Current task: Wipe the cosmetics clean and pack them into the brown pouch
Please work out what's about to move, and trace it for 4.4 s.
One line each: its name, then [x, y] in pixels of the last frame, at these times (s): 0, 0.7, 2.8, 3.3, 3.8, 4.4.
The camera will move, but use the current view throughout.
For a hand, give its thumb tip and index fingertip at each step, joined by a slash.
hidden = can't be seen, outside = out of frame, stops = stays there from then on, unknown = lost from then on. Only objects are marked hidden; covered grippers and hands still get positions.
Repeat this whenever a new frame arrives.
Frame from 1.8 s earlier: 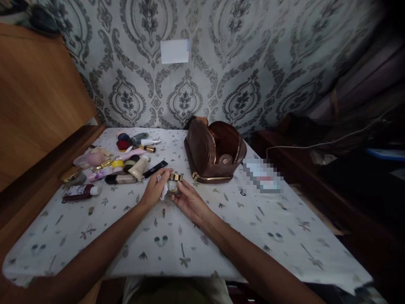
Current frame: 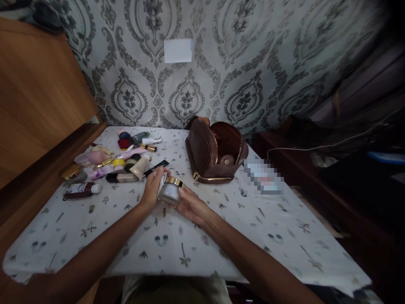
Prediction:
white wipe: [161, 185] [162, 184] [171, 191] [172, 192] [173, 192] [176, 192]
left hand: [163, 166]/[169, 174] [164, 165]/[173, 173] [178, 174]/[171, 188] [178, 174]/[174, 186] [181, 174]/[175, 184] [183, 179]/[176, 190]
right hand: [179, 188]/[169, 181] [167, 196]/[179, 176] [205, 142]/[207, 139] [204, 145]/[205, 142] [236, 112]/[229, 117] [195, 194]/[192, 200]

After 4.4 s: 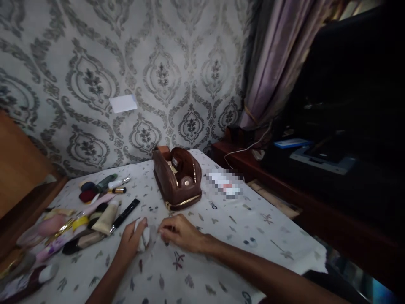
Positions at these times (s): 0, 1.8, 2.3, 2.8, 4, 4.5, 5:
white wipe: [144, 236] [26, 222] [101, 228] [118, 216] [126, 226] [145, 231] [138, 238]
round pink compact with gold rim: [51, 225] [53, 221] [122, 221] [148, 218] [142, 229] [151, 226] [151, 219]
left hand: [148, 218]/[145, 233] [32, 231]/[28, 219] [113, 240]/[115, 215] [104, 208]/[119, 204] [130, 220]/[142, 211] [154, 241]/[150, 212] [142, 233]/[144, 222]
right hand: [162, 231]/[160, 239] [147, 243]/[152, 252] [133, 229]/[128, 225] [149, 216]/[146, 211] [147, 225]/[143, 219] [151, 218]/[150, 216] [157, 205]/[143, 218]

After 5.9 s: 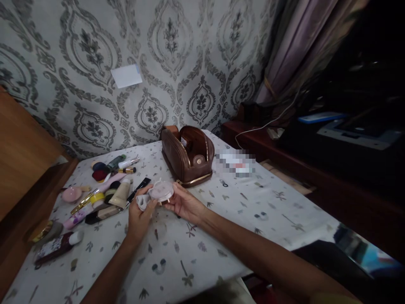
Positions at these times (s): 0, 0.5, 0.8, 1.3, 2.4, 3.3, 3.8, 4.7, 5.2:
white wipe: [142, 202] [145, 204] [139, 202] [139, 206] [149, 199] [156, 202] [160, 204] [147, 208] [143, 211]
round pink compact with gold rim: [162, 191] [160, 196] [160, 191] [163, 191] [161, 194] [165, 192] [170, 193] [156, 205] [153, 212]
left hand: [155, 197]/[152, 187] [162, 204]/[154, 185] [156, 197]/[150, 185] [155, 198]/[150, 190] [155, 198]/[156, 187] [152, 198]/[152, 185] [156, 202]/[161, 189] [148, 192]/[151, 194] [146, 193]/[146, 194]
right hand: [173, 185]/[171, 187] [165, 202]/[160, 191] [172, 187]/[166, 186] [173, 190]/[166, 186] [169, 194]/[163, 187] [165, 200]/[169, 188] [161, 209]/[169, 186] [155, 222]/[159, 186] [153, 229]/[151, 199]

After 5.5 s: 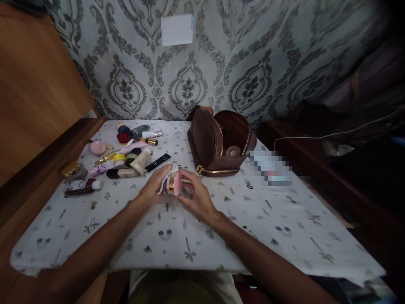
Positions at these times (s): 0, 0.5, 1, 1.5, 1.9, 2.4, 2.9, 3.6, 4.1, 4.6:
white wipe: [164, 183] [165, 184] [161, 181] [168, 180] [171, 189] [171, 192] [172, 181] [166, 180] [168, 182] [164, 178]
round pink compact with gold rim: [175, 183] [173, 184] [172, 179] [180, 175] [182, 182] [178, 193] [185, 176] [177, 185] [178, 176] [175, 182]
right hand: [175, 195]/[177, 170] [171, 197]/[176, 172] [175, 192]/[173, 174] [190, 171]/[178, 174] [176, 193]/[184, 169] [170, 206]/[174, 183] [178, 189]/[188, 168] [174, 201]/[178, 170] [186, 176]/[182, 174] [186, 177]/[179, 172]

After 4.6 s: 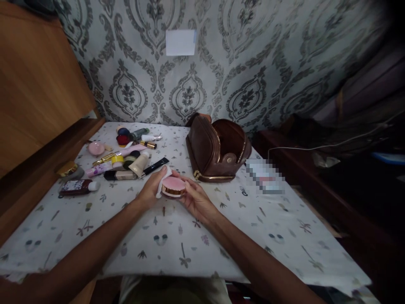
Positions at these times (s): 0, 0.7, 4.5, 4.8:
white wipe: [163, 181] [161, 186] [167, 187] [169, 187]
round pink compact with gold rim: [173, 186] [170, 187] [220, 133] [220, 134]
left hand: [169, 166]/[177, 176] [167, 168]/[167, 176] [174, 172]/[171, 181] [175, 171]/[173, 182]
right hand: [184, 181]/[177, 176] [180, 185]/[172, 176] [223, 146]/[222, 140] [227, 146]/[220, 139]

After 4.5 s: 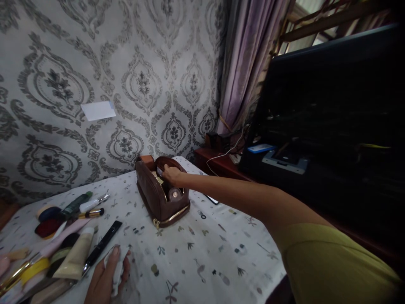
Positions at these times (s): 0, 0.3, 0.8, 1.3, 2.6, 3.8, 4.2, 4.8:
round pink compact with gold rim: [161, 172] [161, 173] [160, 172] [160, 173] [160, 172] [161, 187] hidden hidden
left hand: [120, 245]/[125, 254] [121, 243]/[126, 255] [121, 245]/[127, 254] [123, 245]/[126, 254] [122, 244]/[126, 251] [121, 248]/[123, 260] [121, 251]/[120, 264] [124, 250]/[123, 260]
right hand: [167, 182]/[165, 177] [170, 182]/[163, 176] [168, 177]/[166, 175] [169, 179]/[166, 176] [168, 180]/[158, 177] [120, 251]/[135, 263] [117, 261]/[131, 275] [118, 261]/[130, 275]

